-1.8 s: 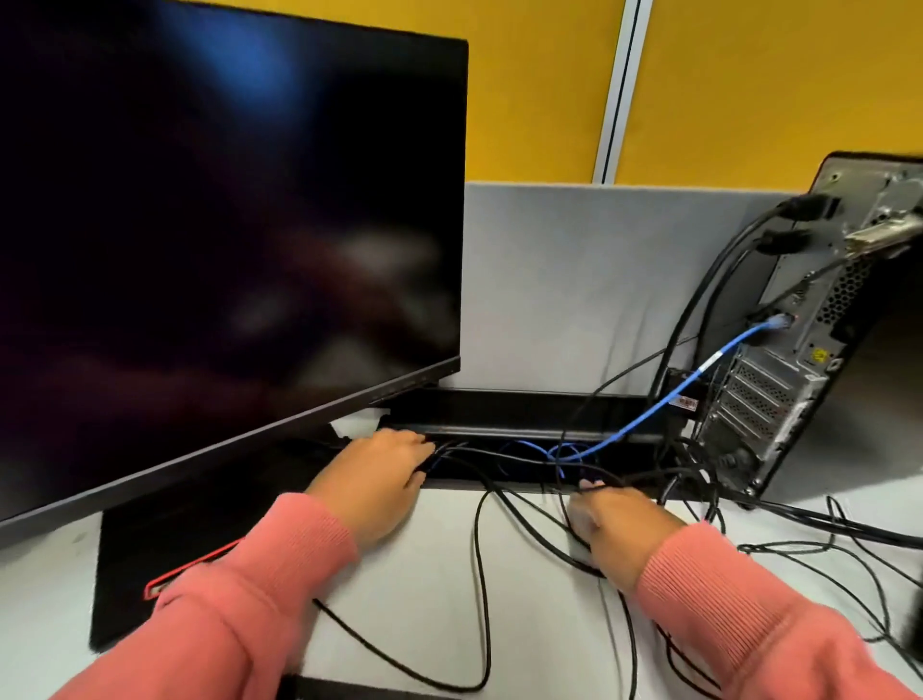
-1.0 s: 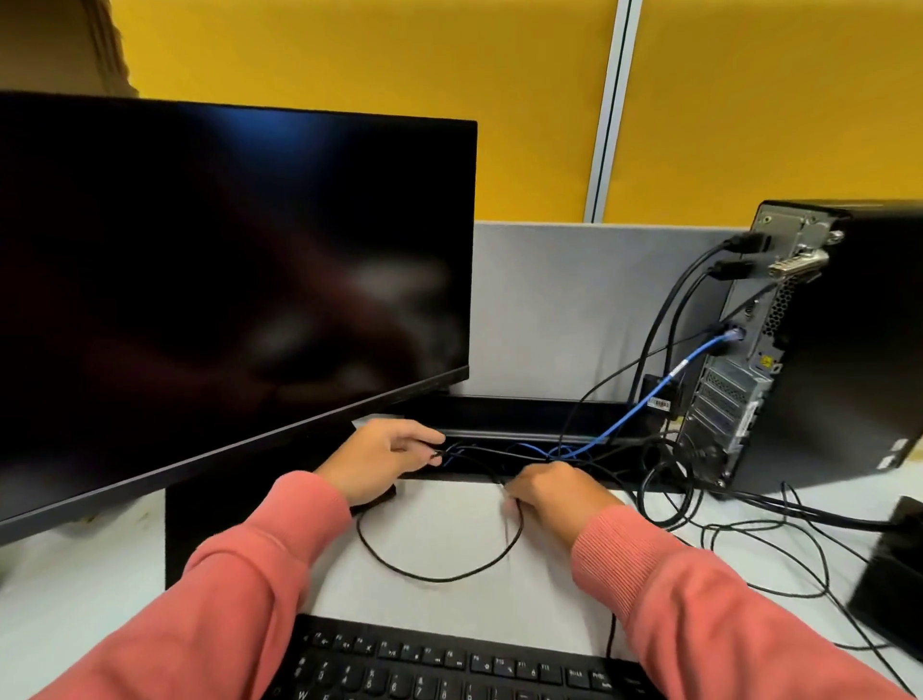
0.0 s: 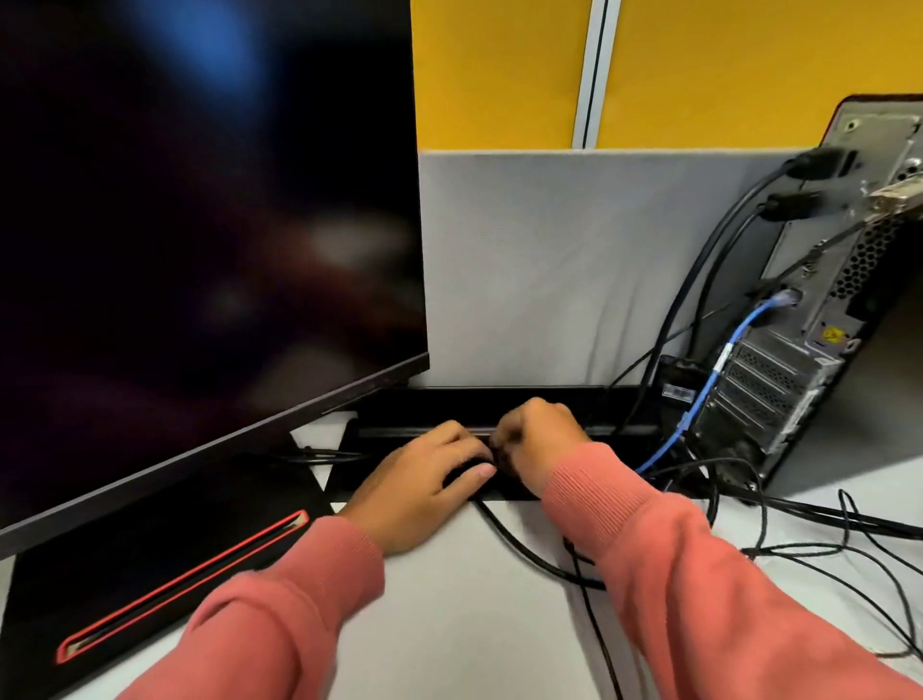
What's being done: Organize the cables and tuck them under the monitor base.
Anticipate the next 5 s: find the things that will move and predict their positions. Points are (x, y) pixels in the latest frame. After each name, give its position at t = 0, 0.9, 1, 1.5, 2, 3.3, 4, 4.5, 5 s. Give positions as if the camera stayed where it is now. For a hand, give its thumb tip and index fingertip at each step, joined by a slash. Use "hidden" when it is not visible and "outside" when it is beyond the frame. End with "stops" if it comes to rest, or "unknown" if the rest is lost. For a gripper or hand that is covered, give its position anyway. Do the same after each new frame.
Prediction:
bunch of black cables: (498, 476) (529, 466) (539, 474) (580, 530) (552, 509) (529, 462) (588, 472) (581, 460) (577, 456)
blue ethernet cable: (699, 400) (711, 412) (711, 412) (711, 412) (711, 412) (672, 371) stops
left hand: (490, 467)/(496, 458) (495, 470)/(521, 438) (499, 470)/(520, 430) (511, 466)/(494, 489) (501, 449)/(480, 474) (515, 478)/(495, 497) (555, 489)/(565, 422) (548, 466)/(558, 479) (545, 467)/(569, 457)
right hand: (512, 446)/(493, 444) (499, 495)/(482, 477) (530, 513)/(493, 484) (627, 555)/(610, 551) (617, 545)/(583, 539) (548, 472)/(549, 467) (683, 460)/(688, 416) (625, 465)/(623, 434) (622, 457)/(603, 449)

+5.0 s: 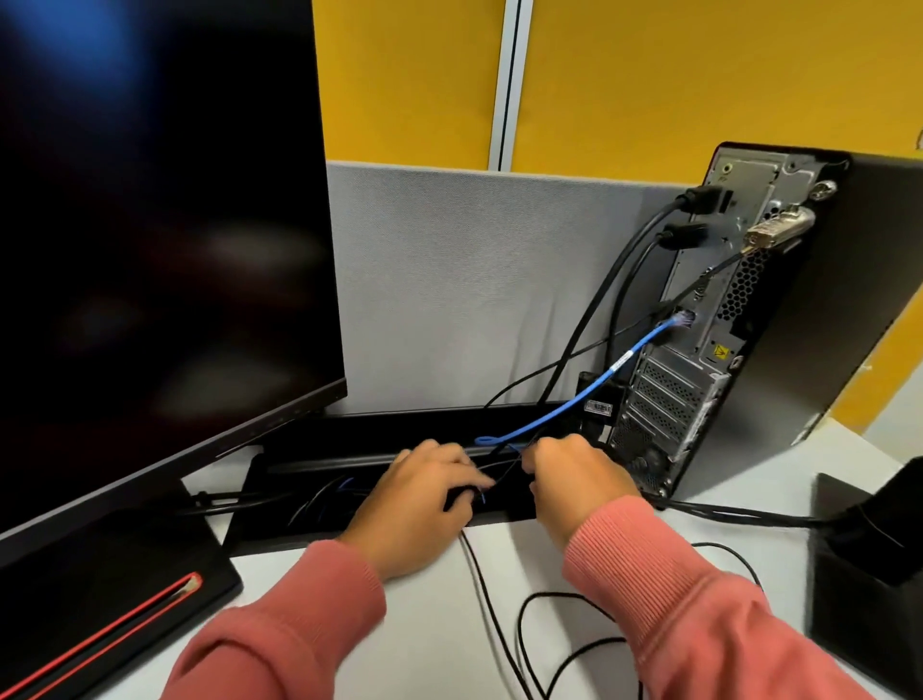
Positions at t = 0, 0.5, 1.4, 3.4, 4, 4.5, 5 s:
bunch of black cables: (505, 476) (533, 479) (514, 478) (483, 485) (493, 519) (548, 527) (530, 523)
thin black mouse cable: (570, 621) (570, 621) (570, 621) (570, 621) (570, 621) outside (655, 674)
left hand: (474, 491)/(497, 478) (516, 487)/(500, 502) (488, 505)/(502, 476) (465, 496)/(481, 484) (438, 561)/(446, 555) outside/(621, 595) (446, 455)/(445, 462)
right hand: (548, 475)/(529, 467) (559, 479)/(541, 467) (554, 526)/(519, 507) (504, 496)/(485, 490) (490, 690)/(510, 690) (696, 609)/(663, 558) (719, 629)/(718, 658)

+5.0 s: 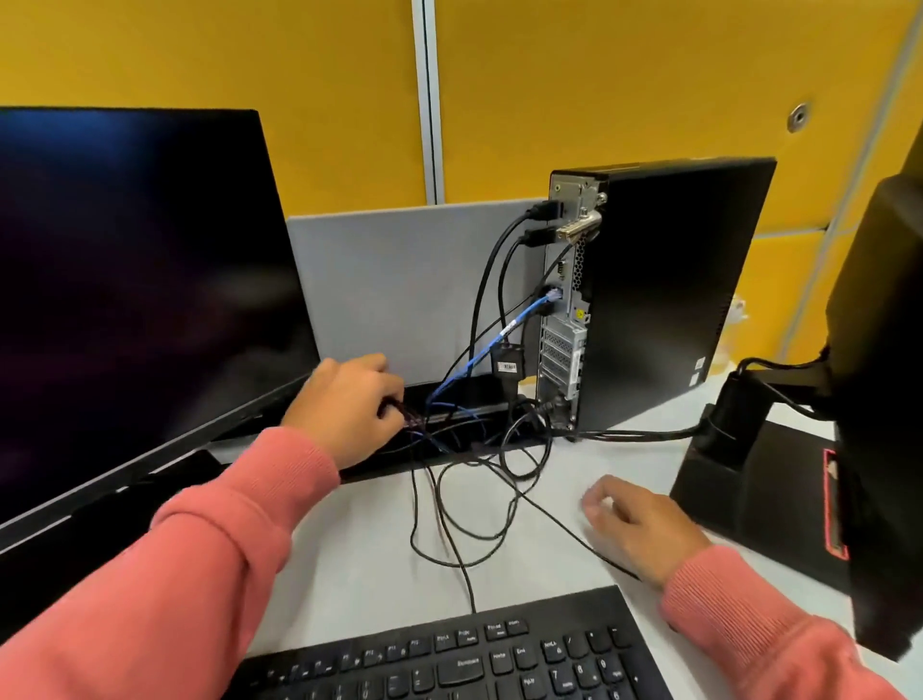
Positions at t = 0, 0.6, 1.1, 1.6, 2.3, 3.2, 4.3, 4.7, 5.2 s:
bunch of black cables: (454, 447) (439, 447) (421, 431) (426, 431) (400, 444) (379, 449) stops
thin black mouse cable: (498, 498) (454, 498) (449, 491) (479, 473) (524, 446) stops
left hand: (390, 406)/(391, 412) (400, 436)/(432, 396) (461, 509)/(465, 481) (415, 448)/(412, 451) (372, 451)/(365, 461) (358, 461)/(366, 419) (356, 442)/(362, 441) (360, 461)/(371, 445) (356, 451)/(347, 446)
right hand: (590, 503)/(589, 522) (490, 514)/(496, 522) (464, 490)/(470, 502) (543, 444)/(547, 465) (443, 494)/(425, 422) (389, 450)/(397, 462) (371, 461)/(383, 446) (375, 450)/(385, 459) (398, 443)/(391, 420)

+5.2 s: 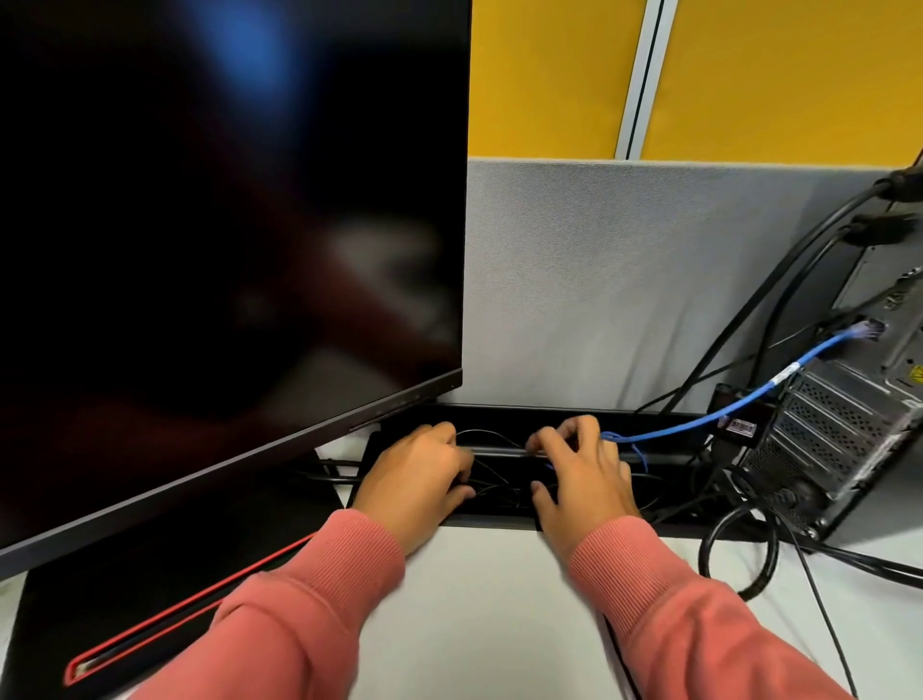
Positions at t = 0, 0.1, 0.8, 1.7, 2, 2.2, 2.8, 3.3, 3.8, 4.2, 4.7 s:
bunch of black cables: (502, 476) (504, 477) (491, 490) (478, 481) (472, 483) (473, 481) (489, 481) (610, 503) (609, 483) stops
thin black mouse cable: (822, 606) (822, 606) (822, 606) (822, 606) (822, 606) (822, 606) (822, 606) (823, 543) outside stops
left hand: (478, 480)/(467, 469) (476, 482)/(466, 449) (443, 481)/(454, 490) (444, 481)/(469, 462) (453, 476)/(459, 478) (460, 478)/(461, 468) (465, 484)/(470, 468) (618, 549)/(603, 515) (580, 491)/(583, 494) (568, 498)/(585, 513) (606, 519)/(609, 480)
right hand: (533, 481)/(529, 449) (533, 480)/(530, 449) (511, 486)/(511, 506) (494, 496)/(485, 455) (486, 506)/(481, 461) (481, 509)/(475, 461) (512, 475)/(503, 474) (788, 553)/(783, 541) (808, 646)/(765, 549) (815, 642)/(757, 549) (825, 694)/(808, 596)

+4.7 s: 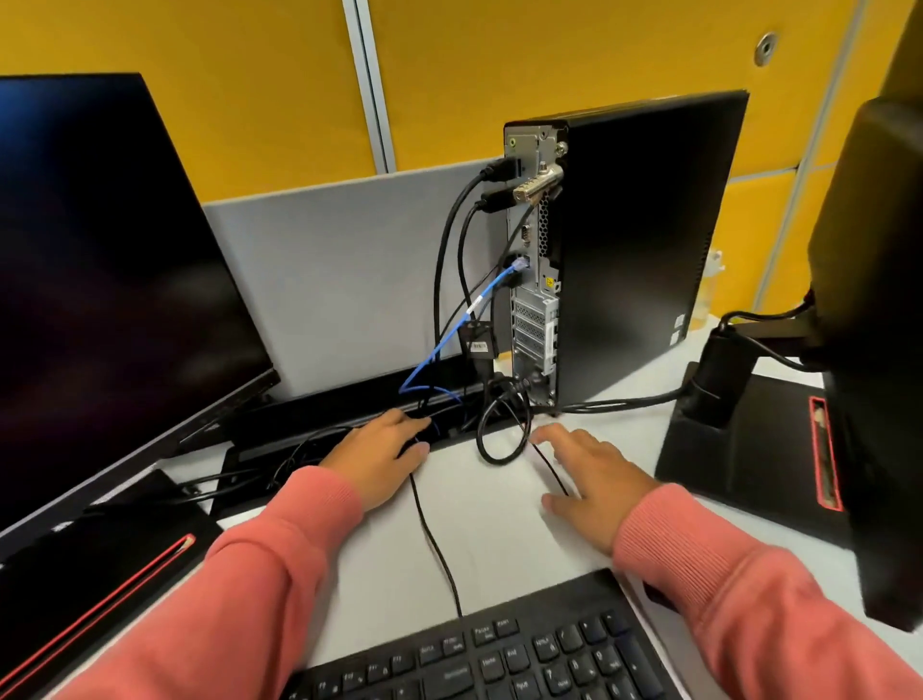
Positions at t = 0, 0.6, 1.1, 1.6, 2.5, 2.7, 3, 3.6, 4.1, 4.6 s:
bunch of black cables: (425, 421) (409, 433) (411, 428) (393, 441) (386, 440) (383, 440) (380, 437) (407, 430) (381, 429) (384, 439)
thin black mouse cable: (548, 465) (548, 465) (548, 465) (548, 465) (548, 465) (548, 465) (548, 465) (557, 438) (566, 449) (574, 458)
black keyboard: (476, 657) (476, 657) (476, 657) outside outside outside (202, 651) stops
black mouse with red wheel: (660, 596) (689, 575) (710, 623) (755, 661) (755, 661) (755, 661) (755, 661) hidden hidden hidden
left hand: (422, 443)/(427, 417) (438, 460)/(433, 430) (437, 457)/(434, 429) (413, 470)/(413, 437) (408, 464)/(407, 437) (403, 471)/(402, 439) (397, 468)/(394, 433) (436, 443)/(430, 433) (346, 440)/(344, 404) (367, 454)/(361, 439)
right hand: (542, 489)/(528, 437) (693, 610)/(641, 533) (683, 636)/(648, 548) outside/(368, 678) outside/(333, 637) outside/(333, 637) outside/(352, 592) (574, 447)/(577, 453) (423, 441)/(417, 402) (424, 432)/(432, 399)

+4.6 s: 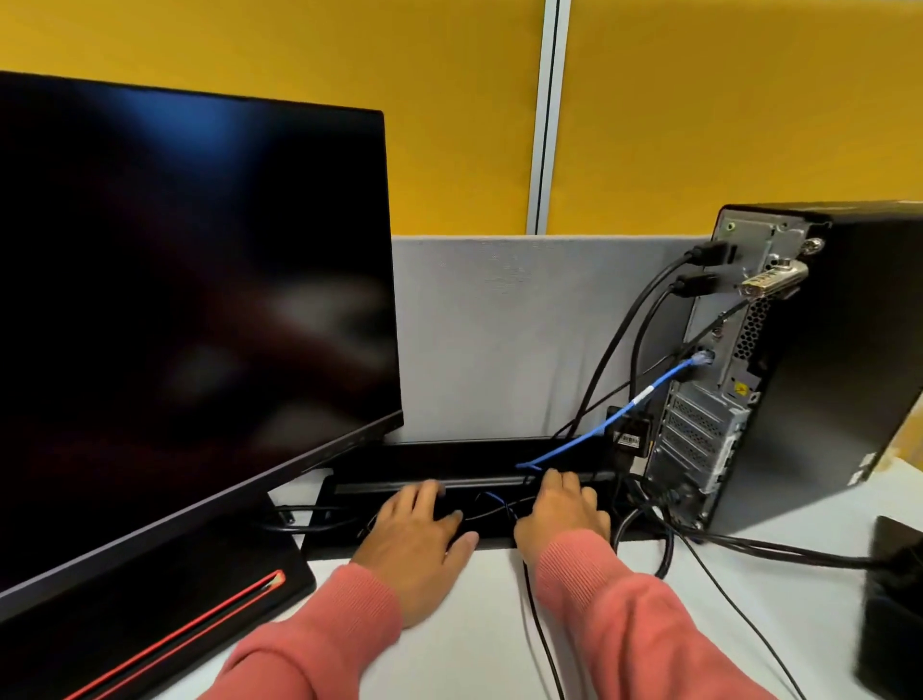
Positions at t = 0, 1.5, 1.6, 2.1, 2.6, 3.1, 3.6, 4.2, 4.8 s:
bunch of black cables: (487, 512) (478, 511) (459, 515) (424, 517) (440, 516) stops
left hand: (472, 528)/(461, 504) (438, 526)/(445, 493) (405, 525)/(417, 498) (383, 538)/(393, 496) (423, 521)/(417, 496) (428, 515)/(414, 508) (424, 515)/(415, 502) (427, 513)/(418, 497) (427, 514)/(423, 502)
right hand: (534, 518)/(546, 479) (529, 528)/(522, 519) (519, 526)/(506, 521) (435, 541)/(455, 492) (434, 534)/(457, 493) (437, 537)/(472, 489) (435, 531)/(473, 501) (445, 517)/(472, 504) (459, 519)/(469, 517)

